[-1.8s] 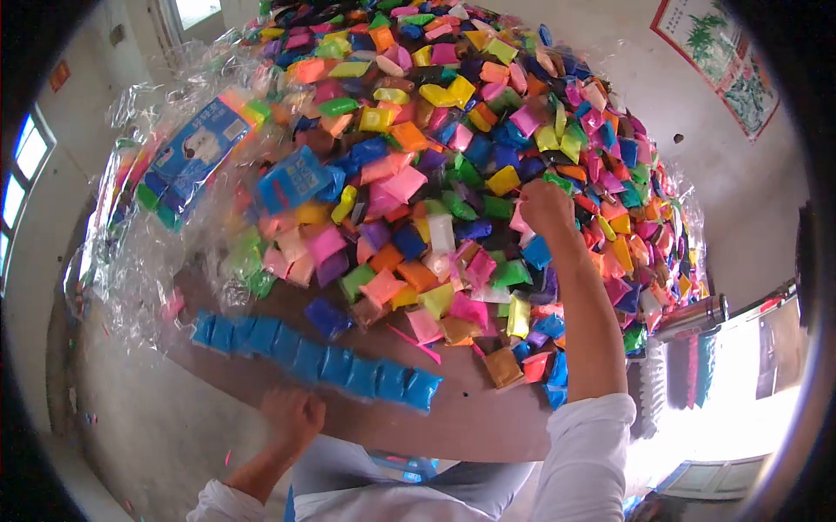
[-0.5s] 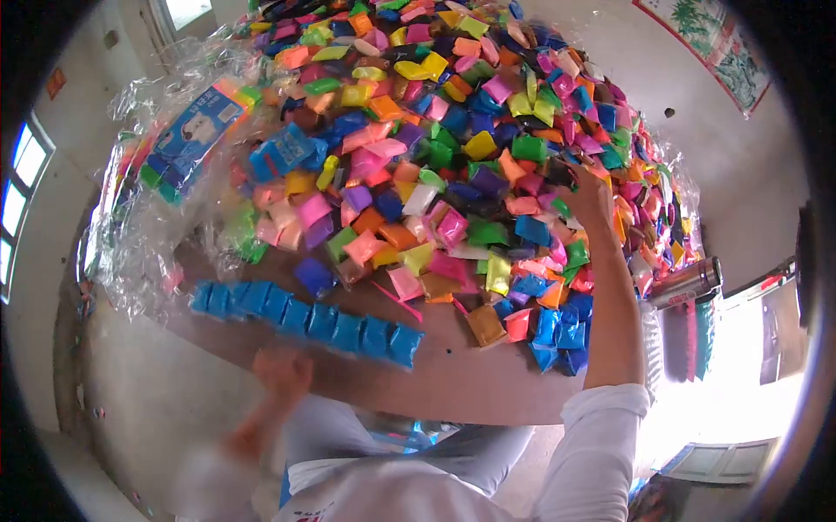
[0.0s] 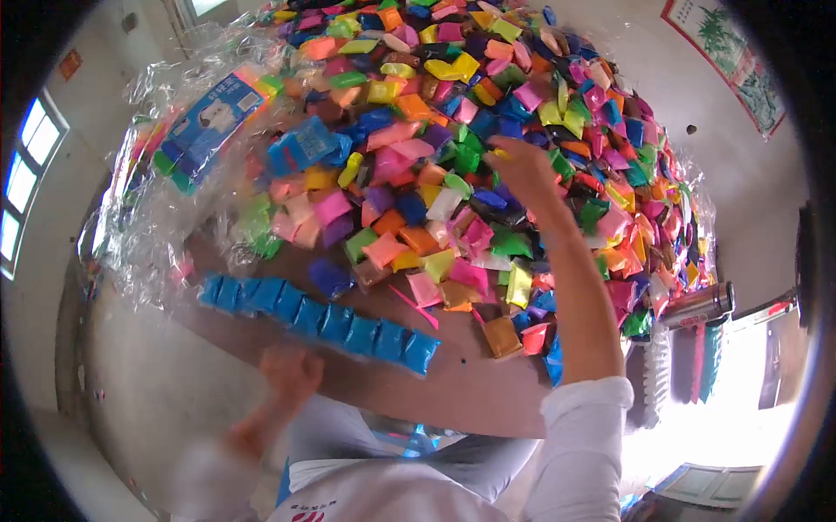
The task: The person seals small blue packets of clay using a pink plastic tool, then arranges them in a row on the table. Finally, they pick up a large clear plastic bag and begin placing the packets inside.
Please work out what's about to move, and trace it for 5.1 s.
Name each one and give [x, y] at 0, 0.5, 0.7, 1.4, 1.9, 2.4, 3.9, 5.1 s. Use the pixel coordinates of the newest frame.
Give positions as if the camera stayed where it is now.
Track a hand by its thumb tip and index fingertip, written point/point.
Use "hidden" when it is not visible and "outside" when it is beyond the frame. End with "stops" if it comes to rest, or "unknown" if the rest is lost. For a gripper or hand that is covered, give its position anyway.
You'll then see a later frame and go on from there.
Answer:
small blue clay packet: hidden hidden hidden hidden hidden hidden [515, 105] [447, 370]
right hand: [489, 159]/[497, 149] [508, 177]/[514, 165] [543, 182]/[547, 175] [515, 182]/[519, 169] [429, 185]/[444, 165] [554, 183]/[556, 162] [511, 112]/[531, 104] [472, 369]/[474, 371]

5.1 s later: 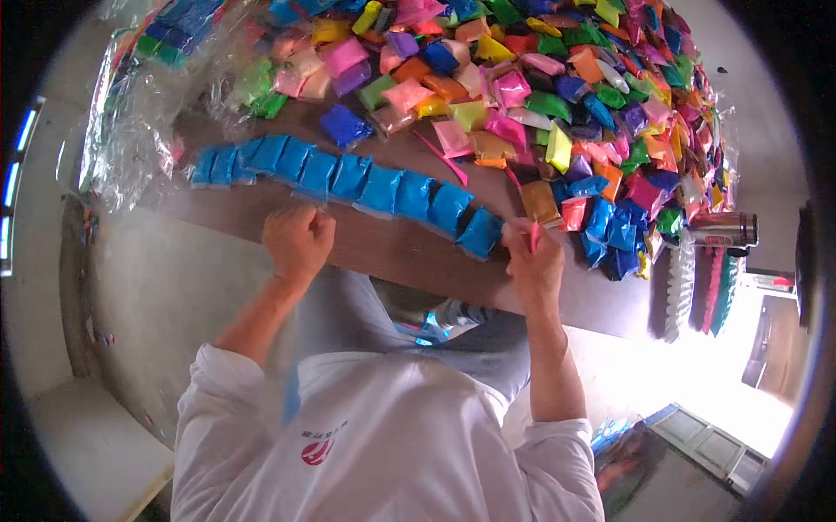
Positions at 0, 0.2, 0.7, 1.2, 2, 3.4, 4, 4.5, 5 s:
small blue clay packet: [481, 234] [481, 234] [491, 236] [483, 296] [479, 298] [473, 323] stops
pink plastic clay tool: [534, 236] [533, 273] [501, 276] [529, 317] [522, 327] [528, 334] [527, 334] [531, 327] [532, 327]
left hand: [321, 215]/[313, 226] [320, 214]/[313, 224] [370, 267]/[358, 282] [493, 292]/[487, 313] [488, 297]/[473, 321] [490, 307]/[477, 311] stops
right hand: [511, 232]/[511, 236] [512, 262]/[520, 254] [490, 264]/[502, 242] [510, 308]/[502, 322] [523, 304]/[503, 317] [502, 326]/[492, 329] [501, 320]/[495, 325] [510, 319]/[497, 325] [510, 321]/[504, 330]

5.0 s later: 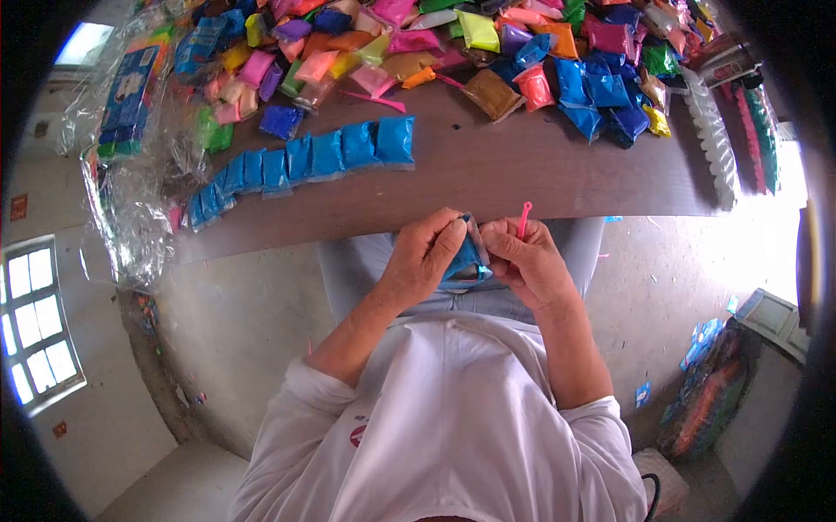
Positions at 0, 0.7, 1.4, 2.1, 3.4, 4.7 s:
pink plastic clay tool: [522, 227] [519, 237] [513, 259] [525, 234] stops
left hand: [461, 224]/[464, 234] [464, 228]/[466, 229] [472, 222]/[468, 228] [466, 222]/[464, 236] [470, 231]/[474, 234] [478, 227]/[478, 232]
right hand: [490, 227]/[490, 242] [481, 244]/[478, 254] [479, 242]/[490, 238] [495, 231]/[486, 243] [530, 221]/[511, 232] [524, 224]/[509, 233]

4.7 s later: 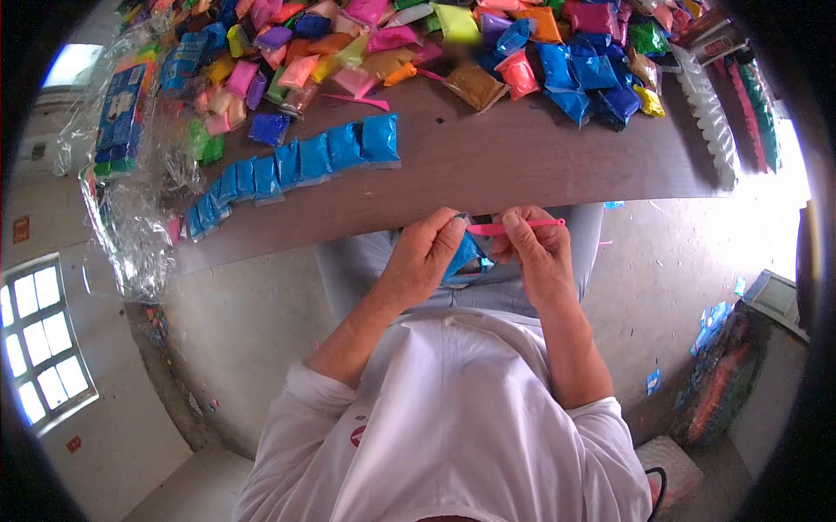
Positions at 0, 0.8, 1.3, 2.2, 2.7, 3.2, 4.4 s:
pink plastic clay tool: [515, 226] [509, 226] [520, 233] [539, 229] [518, 227] [508, 221] [481, 216]
left hand: [464, 221]/[466, 226] [472, 227]/[475, 228] [468, 228]/[468, 231] [459, 219]/[463, 228] [468, 227]/[468, 228] [465, 230]/[466, 236] [455, 234]/[455, 235]
right hand: [512, 215]/[499, 225] [509, 218]/[499, 217] [517, 224]/[507, 227] [553, 210]/[524, 228] [510, 218]/[500, 217] [485, 229]/[476, 231] [470, 224]/[472, 220]

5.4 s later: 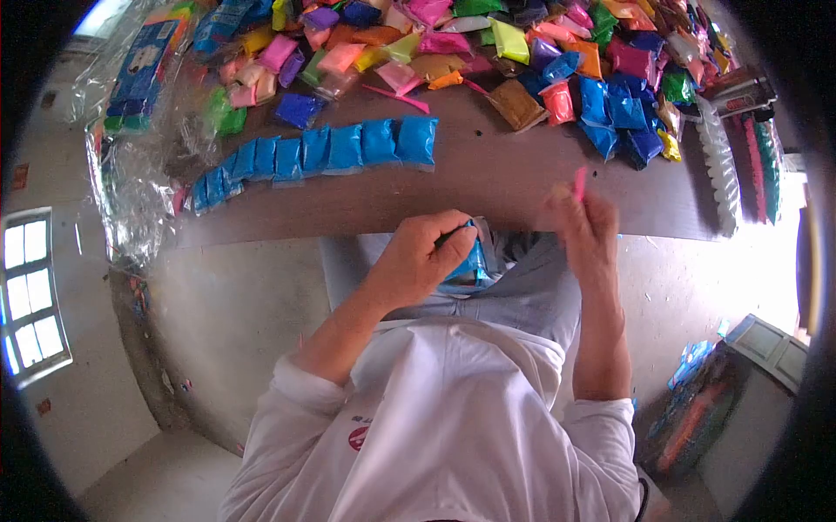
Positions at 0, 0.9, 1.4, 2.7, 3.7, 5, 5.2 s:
small blue clay packet: [468, 253] [482, 238] [474, 235] [463, 217] [460, 213] [466, 216] [467, 217]
pink plastic clay tool: [579, 193] [530, 215] [560, 221] [517, 237] [531, 228] [505, 222] [505, 220]
left hand: [471, 237]/[470, 238] [489, 230]/[485, 219] [473, 220]/[472, 219] [470, 196]/[467, 200] [467, 195]/[467, 198] [470, 204]/[469, 203] [474, 201]/[472, 203]
right hand: [551, 196]/[548, 209] [503, 215]/[500, 219] [585, 194]/[538, 208] [487, 228]/[487, 222] [513, 214]/[507, 206] [512, 216]/[502, 211] [512, 214]/[503, 211]

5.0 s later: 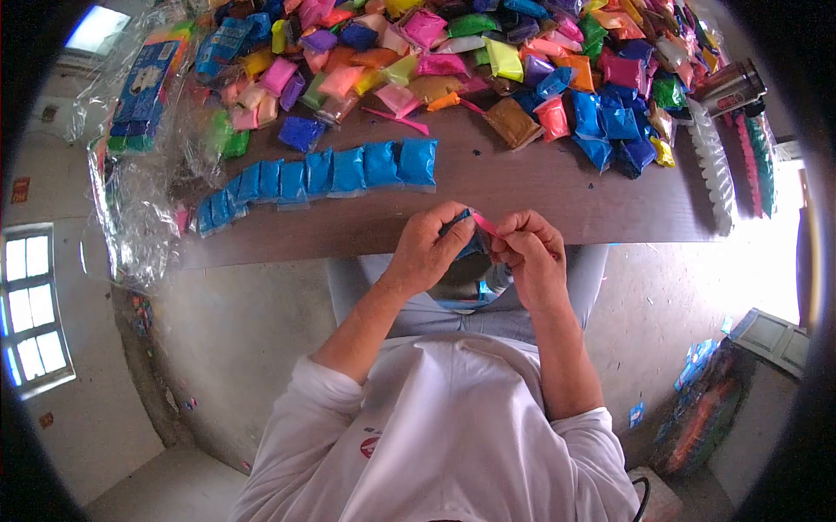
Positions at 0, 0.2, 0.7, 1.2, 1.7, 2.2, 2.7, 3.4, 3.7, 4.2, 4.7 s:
small blue clay packet: [468, 235] [469, 235] [466, 236] [467, 234] [464, 236] [466, 243] [468, 235] [494, 213] [486, 215] [485, 221] [476, 171]
pink plastic clay tool: [506, 239] [505, 237] [508, 229] [528, 239] [521, 239] [514, 229] [562, 183] [547, 166] stops
left hand: [471, 223]/[470, 222] [475, 220]/[473, 222] [474, 222]/[473, 221] [472, 219]/[474, 225] [475, 223]/[471, 227] [474, 231]/[465, 236] [470, 209]/[471, 229] [482, 229]/[477, 253] [480, 222]/[474, 233] [476, 223]/[473, 239] [387, 186]/[406, 218]
right hand: [512, 233]/[502, 229] [512, 231]/[503, 229] [510, 226]/[500, 226] [526, 238]/[515, 237] [518, 234]/[505, 234] [514, 225]/[501, 224] [534, 172]/[553, 144] [520, 212]/[517, 207] [510, 218]/[507, 199] [493, 233]/[491, 214] [482, 179]/[487, 156]

